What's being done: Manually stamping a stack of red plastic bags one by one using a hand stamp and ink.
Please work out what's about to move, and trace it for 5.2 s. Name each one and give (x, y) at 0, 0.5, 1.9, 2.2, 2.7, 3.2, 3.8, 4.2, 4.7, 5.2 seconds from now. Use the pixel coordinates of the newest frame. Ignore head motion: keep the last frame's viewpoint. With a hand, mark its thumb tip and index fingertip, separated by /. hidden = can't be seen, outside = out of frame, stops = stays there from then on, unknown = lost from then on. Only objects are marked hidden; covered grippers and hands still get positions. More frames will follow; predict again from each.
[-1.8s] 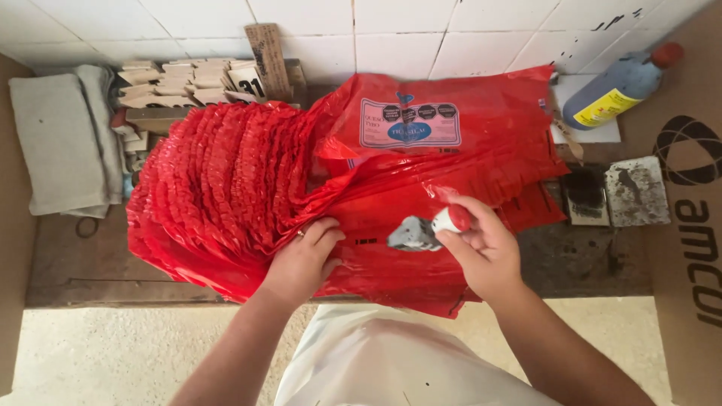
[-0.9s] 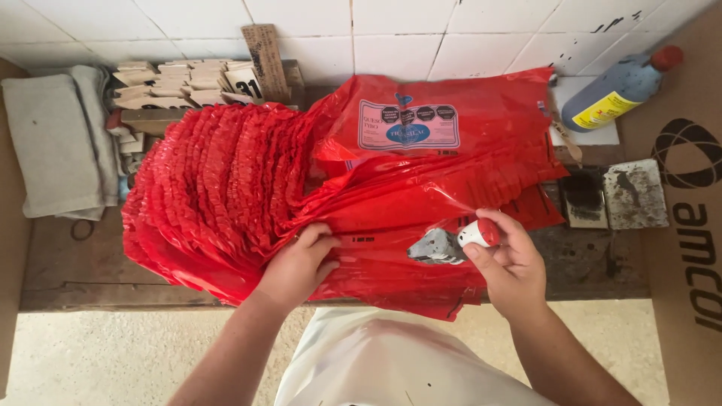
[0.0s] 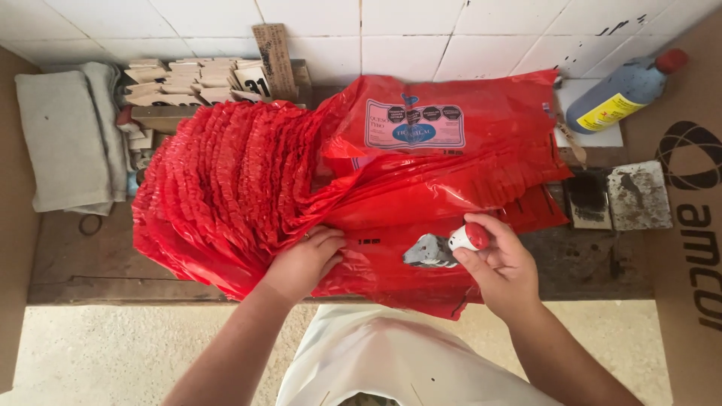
hand stamp with red and white handle: (446, 246) (426, 259) (412, 256) (409, 252) (367, 251) (411, 212) (367, 248) (412, 213) (369, 255) (417, 212)
left hand: (340, 258)/(345, 239) (340, 240)/(337, 235) (334, 249)/(337, 238) (341, 249)/(333, 243) (337, 241)/(332, 237) (338, 257)/(342, 245) (336, 238)/(335, 230) (339, 250)/(341, 240) (338, 237)/(338, 232) (342, 270)/(344, 247)
right hand: (461, 256)/(472, 220) (438, 266)/(446, 230) (418, 265)/(427, 226) (415, 258)/(425, 224) (366, 261)/(366, 232) (420, 215)/(431, 179) (365, 258)/(364, 232) (422, 212)/(432, 177) (368, 268)/(368, 239) (429, 210)/(438, 173)

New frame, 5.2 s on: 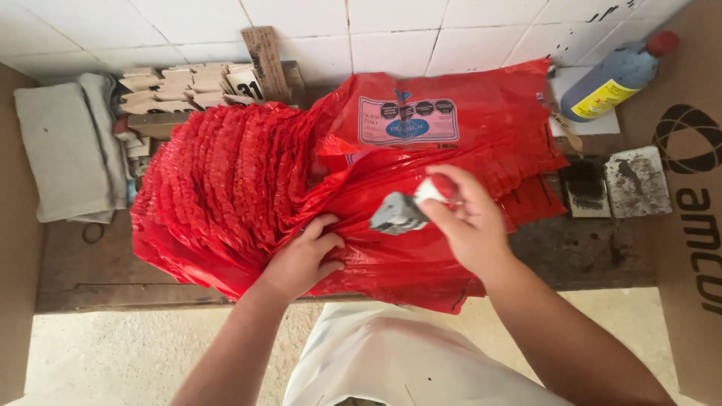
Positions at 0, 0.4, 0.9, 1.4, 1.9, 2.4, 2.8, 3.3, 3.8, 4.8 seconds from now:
hand stamp with red and white handle: (412, 205) (462, 224) (393, 255) (423, 197) (626, 163) (609, 161) (429, 243) (353, 237) (443, 225) (400, 249)
left hand: (342, 266)/(343, 244) (341, 258)/(341, 240) (337, 233)/(337, 231) (340, 261)/(343, 241) (340, 246)/(339, 239) (333, 240)/(332, 237) (335, 234)/(334, 230) (320, 237)/(325, 235) (334, 253)/(335, 248) (336, 271)/(336, 240)
right hand: (423, 203)/(431, 165) (481, 229)/(491, 195) (396, 266)/(400, 233) (433, 202)/(444, 165) (639, 167)/(658, 138) (621, 165)/(635, 139) (442, 250)/(442, 213) (352, 245)/(349, 218) (461, 231)/(472, 192) (408, 258)/(412, 225)

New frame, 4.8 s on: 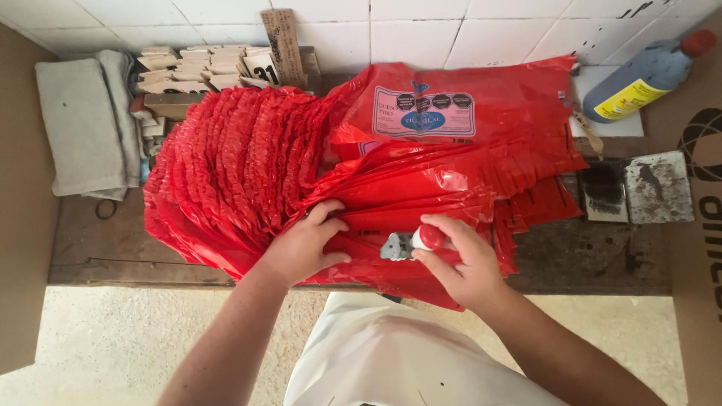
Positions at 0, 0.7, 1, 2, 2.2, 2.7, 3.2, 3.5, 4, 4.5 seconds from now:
hand stamp with red and white handle: (411, 242) (359, 236) (389, 212) (357, 234) (371, 210) (460, 220) (359, 222) (425, 191) (643, 169) (635, 162)
left hand: (344, 262)/(345, 231) (331, 216)/(331, 206) (323, 226)/(330, 228) (326, 224)/(330, 220) (331, 267)/(338, 241) (336, 237)/(337, 233) (342, 239)/(343, 227) (337, 271)/(342, 238) (343, 254)/(343, 247) (340, 231)/(339, 227)
right hand: (418, 252)/(424, 219) (357, 245)/(355, 220) (393, 218)/(401, 182) (356, 242)/(353, 214) (369, 212)/(371, 179) (476, 220)/(490, 184) (360, 229)/(359, 200) (434, 196)/(450, 159) (656, 175)/(679, 148) (644, 165)/(661, 137)

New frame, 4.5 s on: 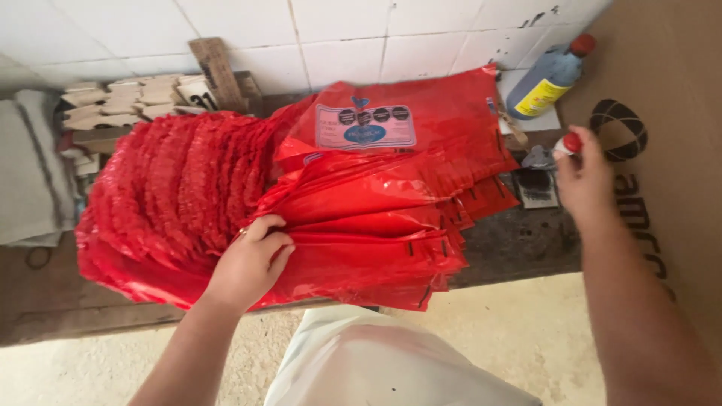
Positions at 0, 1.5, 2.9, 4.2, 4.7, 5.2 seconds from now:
hand stamp with red and white handle: (552, 152) (362, 215) (548, 207) (381, 241) (296, 239) (360, 207)
left hand: (290, 248)/(289, 244) (311, 260)/(312, 252) (286, 265)/(287, 259) (281, 233)/(276, 226) (273, 248)/(276, 224) (283, 265)/(283, 256)
right hand: (559, 154)/(569, 129) (380, 189)/(367, 183) (571, 186)/(557, 178) (390, 241)/(393, 204) (295, 251)/(290, 222) (377, 207)/(381, 171)

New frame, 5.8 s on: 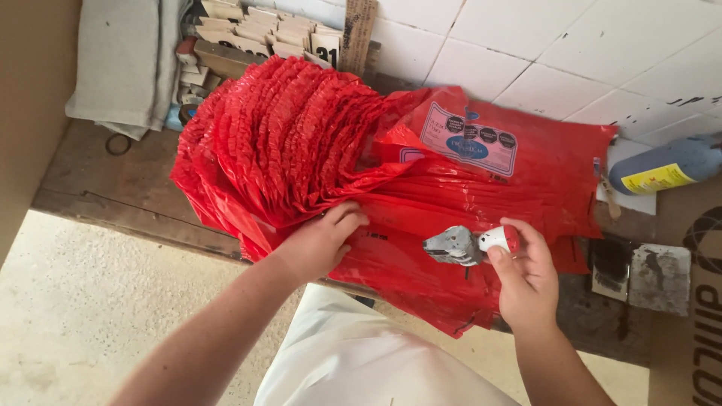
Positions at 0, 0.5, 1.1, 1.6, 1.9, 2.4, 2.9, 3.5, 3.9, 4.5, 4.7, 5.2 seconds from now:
hand stamp with red and white handle: (472, 244) (460, 252) (392, 248) (430, 219) (444, 242) (447, 256) (450, 260) (376, 237) (440, 223) (382, 242) (396, 217) (429, 242)
left hand: (349, 249)/(364, 218) (348, 248)/(348, 234) (361, 216)/(358, 211) (339, 248)/(352, 232) (355, 237)/(341, 235) (347, 242)/(346, 240) (344, 231)/(347, 236) (360, 242)/(355, 230) (353, 245)/(348, 236) (362, 238)/(361, 230) (342, 254)/(350, 235) (363, 236)/(357, 235)
right hand: (495, 248)/(507, 220) (480, 255)/(494, 222) (390, 262)/(403, 229) (445, 218)/(460, 185) (463, 247)/(476, 212) (465, 262)/(474, 231) (468, 266)/(476, 236) (371, 247)/(382, 217) (457, 226)/(472, 194) (377, 253)/(389, 224) (399, 215)/(409, 184) (442, 251)/(456, 213)

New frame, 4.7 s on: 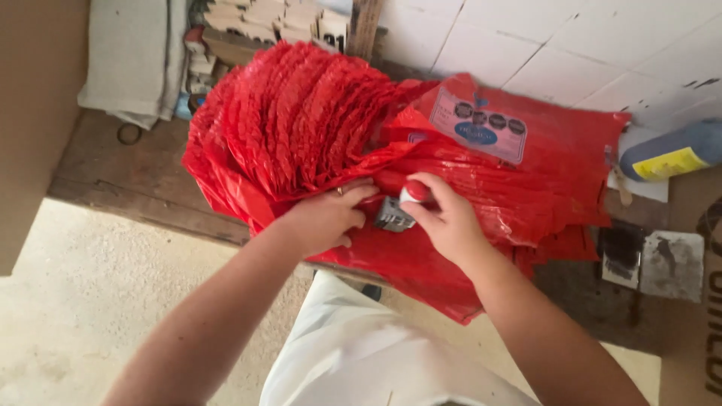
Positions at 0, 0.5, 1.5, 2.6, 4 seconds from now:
hand stamp with red and white handle: (402, 206) (434, 230) (637, 216) (599, 236) (470, 221)
left hand: (348, 245)/(356, 226) (369, 227)/(363, 226) (347, 261)/(353, 237) (364, 218)/(362, 221) (371, 245)/(371, 235)
right hand: (405, 204)/(414, 173) (448, 239)/(462, 201) (660, 226)/(691, 204) (632, 237)/(652, 218) (503, 211)/(503, 189)

